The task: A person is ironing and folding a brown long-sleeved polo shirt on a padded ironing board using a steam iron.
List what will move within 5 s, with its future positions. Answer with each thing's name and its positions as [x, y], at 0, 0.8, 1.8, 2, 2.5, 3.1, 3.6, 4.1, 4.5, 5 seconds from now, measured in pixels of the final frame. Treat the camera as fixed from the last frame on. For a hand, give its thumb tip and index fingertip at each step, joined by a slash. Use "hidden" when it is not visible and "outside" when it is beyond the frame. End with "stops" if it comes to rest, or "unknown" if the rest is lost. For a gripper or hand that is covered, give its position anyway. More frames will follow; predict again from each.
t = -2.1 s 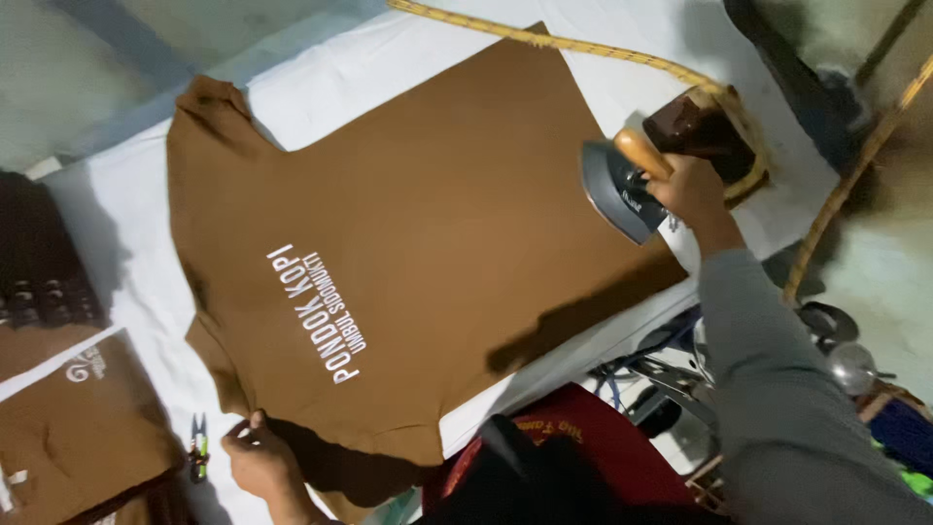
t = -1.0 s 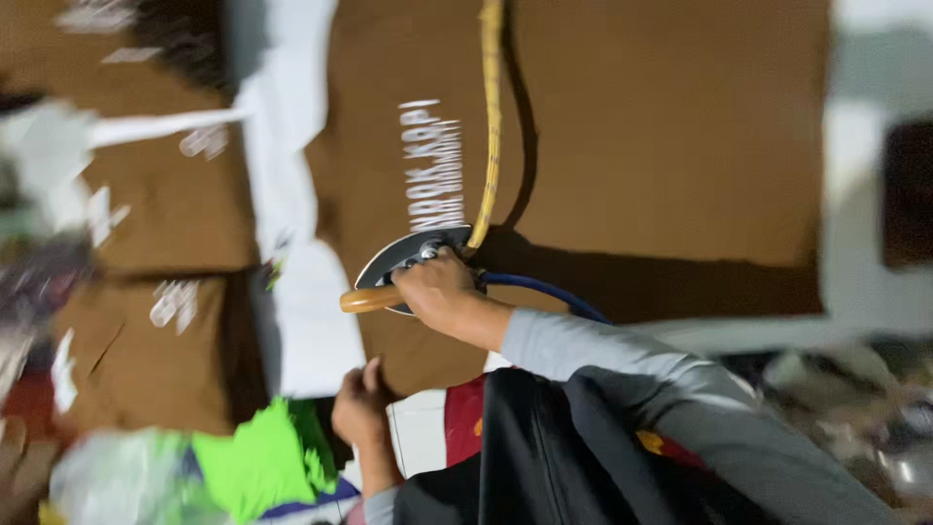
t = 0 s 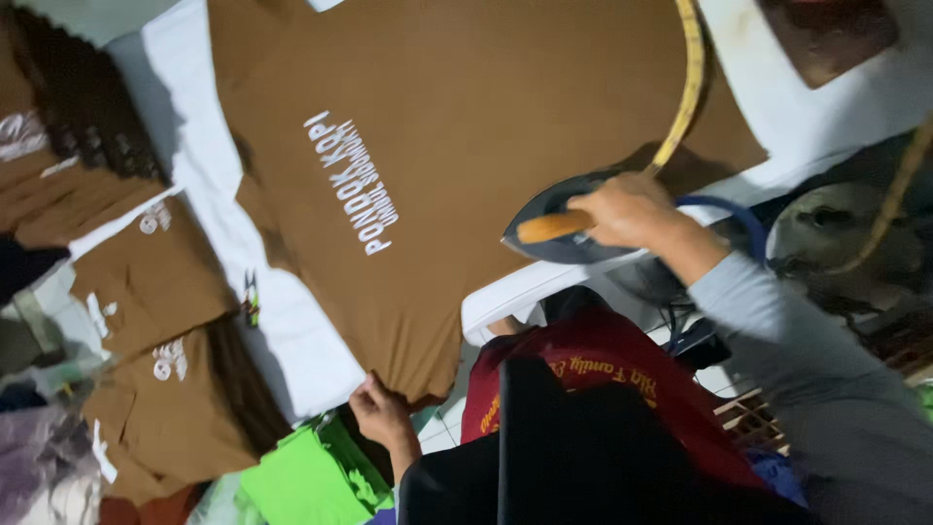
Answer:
steam iron with wooden handle: [571, 225] [666, 185] outside outside [800, 4] stops
brown polo shirt with white back lettering: [466, 146] [449, 142] [463, 128] [463, 128] [463, 128] [463, 128] [488, 124] [447, 106] [460, 95] [462, 99]
left hand: [369, 384]/[374, 395] [368, 375]/[366, 391] [496, 224]/[459, 198] [497, 221]/[460, 195] [503, 215]/[465, 188] [424, 267]/[397, 249] [417, 391]/[417, 381] [216, 265]/[241, 262] [228, 186]/[246, 176] [426, 211]/[379, 182]
right hand: [584, 242]/[578, 221] [686, 205]/[686, 186] outside outside outside [664, 111]/[675, 63] [736, 147]/[747, 141] [734, 11]/[738, 20] outside [630, 59]/[657, 14]

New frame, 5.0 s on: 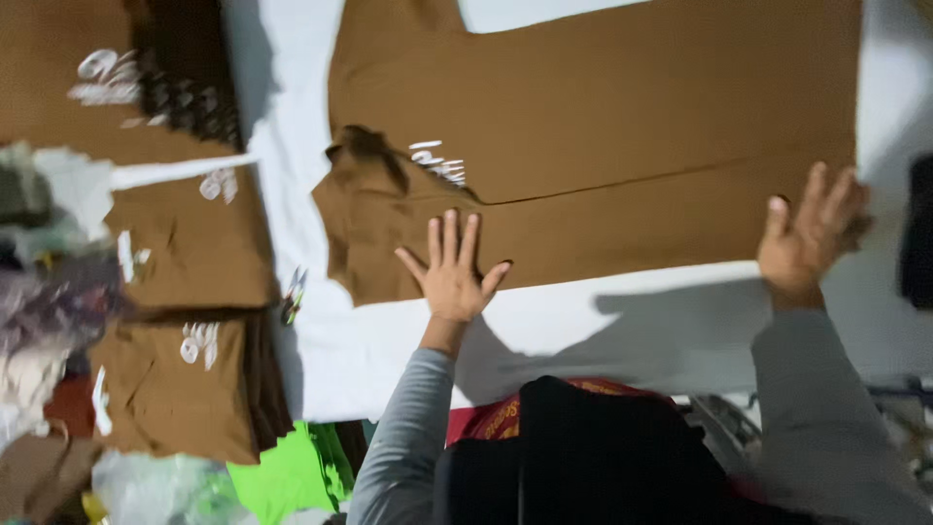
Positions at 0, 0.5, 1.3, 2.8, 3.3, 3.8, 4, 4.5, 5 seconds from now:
brown polo shirt with white back lettering: [583, 160] [554, 164] [551, 136] [570, 133] [545, 146] [575, 149] [586, 144] [574, 160] [580, 167]
left hand: [512, 273]/[476, 224] [363, 309]/[352, 304] [428, 266]/[393, 230] [496, 199]/[470, 178] [329, 158]/[370, 186] [374, 209]/[334, 177] [430, 222]/[401, 188] [492, 254]/[473, 214] [657, 327]/[687, 271]
right hand: [779, 212]/[826, 180] [666, 196]/[660, 182] [394, 81]/[394, 48] [453, 105]/[459, 84] [466, 248]/[438, 240] [428, 222]/[431, 177] [441, 226]/[433, 174] [710, 218]/[747, 186] [762, 202]/[803, 160]

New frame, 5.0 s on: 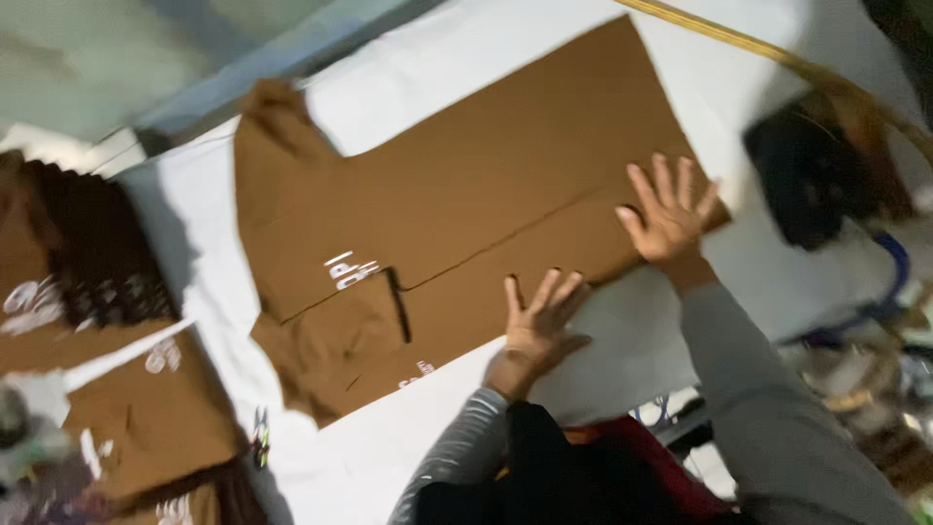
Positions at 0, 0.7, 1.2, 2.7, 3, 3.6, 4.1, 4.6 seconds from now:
brown polo shirt with white back lettering: [474, 233] [450, 238] [459, 227] [448, 264] [466, 258] [489, 252] [502, 249] [499, 251]
left hand: [589, 349]/[589, 292] [263, 292]/[265, 295] [274, 300]/[270, 286] [262, 310]/[266, 303] [305, 288]/[294, 264] [455, 299]/[435, 261] [407, 320]/[438, 278] [423, 269]/[395, 239]
right hand: [620, 214]/[633, 171] [533, 81]/[509, 70] [564, 96]/[535, 94] [331, 317]/[314, 273] [345, 307]/[331, 271] [581, 130]/[615, 104] [687, 168]/[692, 169] [623, 132]/[639, 98]

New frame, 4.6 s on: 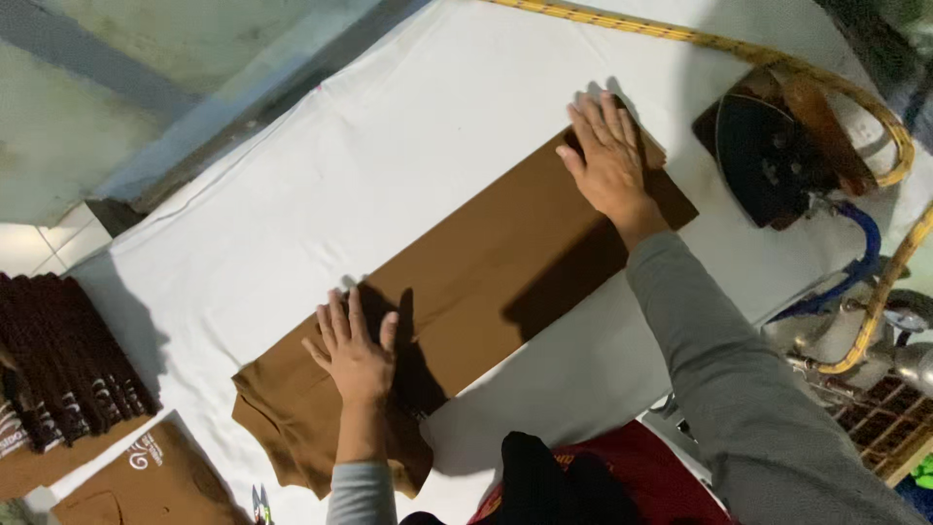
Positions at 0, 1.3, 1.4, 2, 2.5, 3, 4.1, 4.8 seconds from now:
brown polo shirt with white back lettering: [466, 292] [420, 327] [417, 335] [411, 351] [435, 325] [440, 324] stops
left hand: [393, 324]/[359, 297] [394, 482]/[383, 482] [369, 487]/[362, 487] [357, 515]/[348, 514] [374, 477]/[357, 457] [380, 442]/[350, 413] [293, 425]/[306, 430] [376, 414]/[301, 375]
right hand: [568, 152]/[578, 116] [403, 460]/[388, 460] [394, 449]/[394, 457] [416, 460]/[382, 461] [452, 452]/[427, 450] [466, 444]/[431, 449] [354, 420]/[322, 390] [360, 404]/[319, 382]

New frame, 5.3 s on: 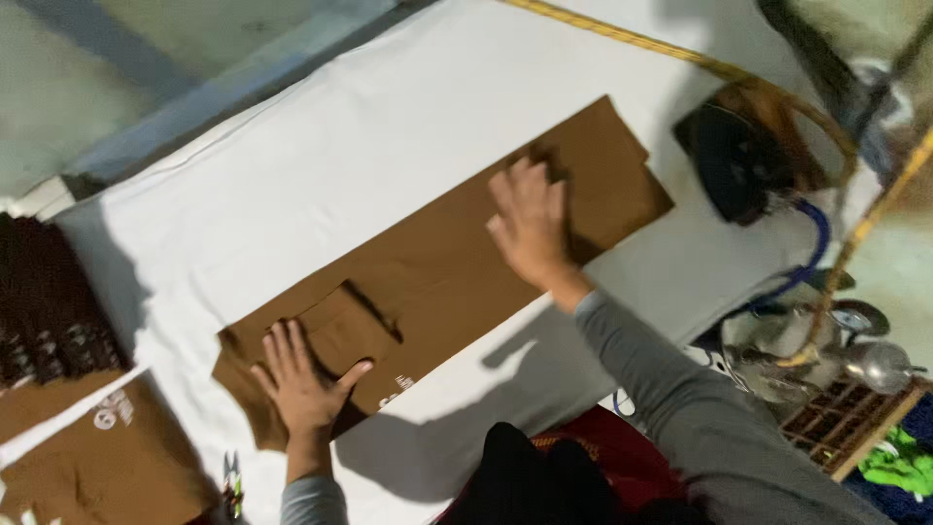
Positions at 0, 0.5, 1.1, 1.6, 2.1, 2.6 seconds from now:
brown polo shirt with white back lettering: [445, 277] [462, 261] [467, 262] [468, 244] [474, 269] [461, 271]
left hand: [371, 375]/[291, 328] [436, 272]/[417, 251] [535, 207]/[505, 178] [544, 206]/[507, 164] [615, 258]/[577, 206] [590, 253]/[554, 215]
right hand: [492, 228]/[495, 187] [603, 120]/[611, 100] [596, 111]/[599, 104] [582, 140]/[581, 105] [624, 174]/[643, 172] [592, 179]/[586, 153]

